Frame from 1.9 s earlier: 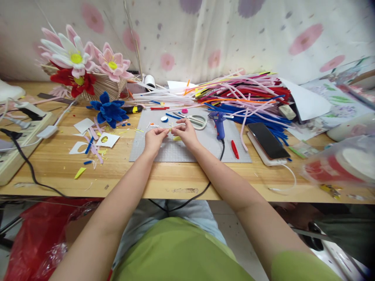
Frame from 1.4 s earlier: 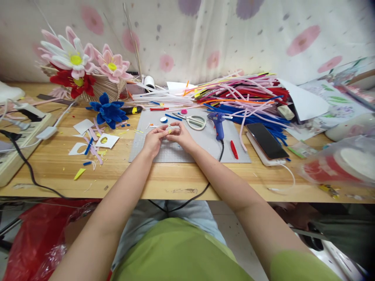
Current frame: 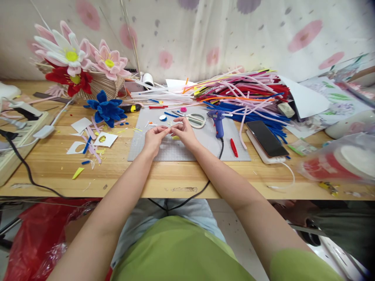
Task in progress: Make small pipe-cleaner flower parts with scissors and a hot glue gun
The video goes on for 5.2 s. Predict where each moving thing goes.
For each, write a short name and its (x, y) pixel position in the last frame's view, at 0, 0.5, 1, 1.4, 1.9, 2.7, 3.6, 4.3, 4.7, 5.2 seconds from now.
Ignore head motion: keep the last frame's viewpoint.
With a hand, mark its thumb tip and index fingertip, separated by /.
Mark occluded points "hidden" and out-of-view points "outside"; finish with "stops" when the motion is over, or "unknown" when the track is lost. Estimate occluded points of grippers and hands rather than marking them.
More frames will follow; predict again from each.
blue hot glue gun: (218, 121) (218, 121) (218, 121) (218, 121) (218, 121) (218, 121) (218, 121) (228, 106) (198, 120) (189, 129)
right hand: (171, 129)/(175, 122) (167, 133)/(173, 123) (169, 135)/(173, 124) (169, 135)/(172, 124) (165, 135)/(170, 124) (167, 132)/(175, 125) (232, 133)/(233, 133) (223, 118)/(235, 110) (195, 134)/(195, 128) (186, 136)/(192, 139)

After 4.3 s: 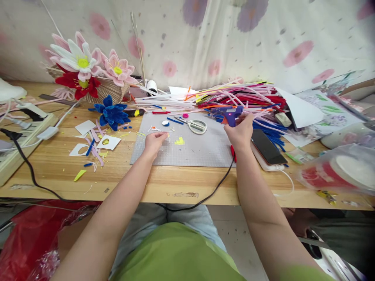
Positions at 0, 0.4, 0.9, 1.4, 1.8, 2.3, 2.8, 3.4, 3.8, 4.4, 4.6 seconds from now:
blue hot glue gun: (230, 115) (202, 127) (193, 135) (193, 135) (193, 134) (193, 134) (192, 135) (193, 133) (193, 135) (213, 124) (218, 123)
right hand: (224, 125)/(236, 118) (198, 140)/(197, 134) (188, 141)/(194, 144) (189, 141)/(192, 143) (189, 141)/(192, 142) (188, 141)/(193, 143) (189, 142)/(191, 143) (189, 140)/(194, 143) (189, 142)/(195, 144) (204, 129)/(208, 134) (209, 126)/(211, 130)

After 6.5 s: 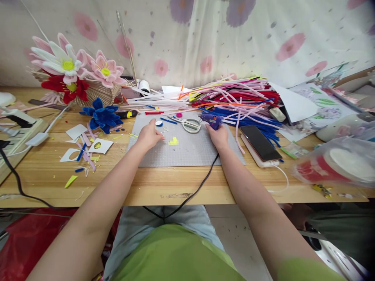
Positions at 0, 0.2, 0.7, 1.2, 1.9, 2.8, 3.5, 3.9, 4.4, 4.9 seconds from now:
thin white strip with yellow backing: (163, 140) (165, 132) (159, 131) (150, 131) (151, 132) (159, 136) (164, 136) (159, 138) (150, 137) (150, 136)
left hand: (164, 138)/(160, 121) (165, 136)/(165, 118) (158, 127)/(156, 121) (134, 123)/(137, 123) (149, 133)/(150, 125) (157, 134)/(160, 126) (162, 137)/(165, 125) (157, 137)/(161, 124) (149, 131)/(149, 123) (147, 132)/(149, 122)
right hand: (207, 124)/(210, 126) (207, 125)/(210, 127) (208, 124)/(211, 127) (207, 129)/(213, 125) (186, 139)/(192, 145) (174, 134)/(174, 130) (171, 137)/(170, 130) (174, 135)/(175, 128) (179, 130)/(184, 124) (178, 131)/(182, 124)

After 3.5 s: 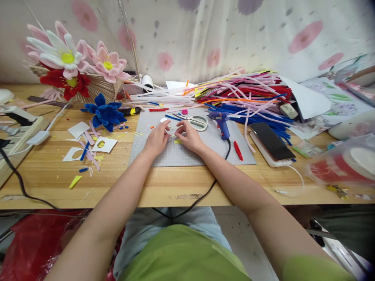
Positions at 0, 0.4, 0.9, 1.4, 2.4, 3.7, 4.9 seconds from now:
thin white strip with yellow backing: (170, 133) (165, 136) (156, 135) (156, 134) (147, 135) (173, 135) (167, 137)
left hand: (167, 135)/(171, 122) (162, 135)/(167, 121) (154, 129)/(154, 120) (152, 130)/(153, 119) (146, 129)/(148, 121) (175, 136)/(170, 132) (167, 137)/(167, 137)
right hand: (177, 135)/(176, 127) (180, 132)/(182, 125) (186, 128)/(191, 121) (185, 129)/(189, 121) (184, 129)/(189, 122) (179, 133)/(184, 125) unknown

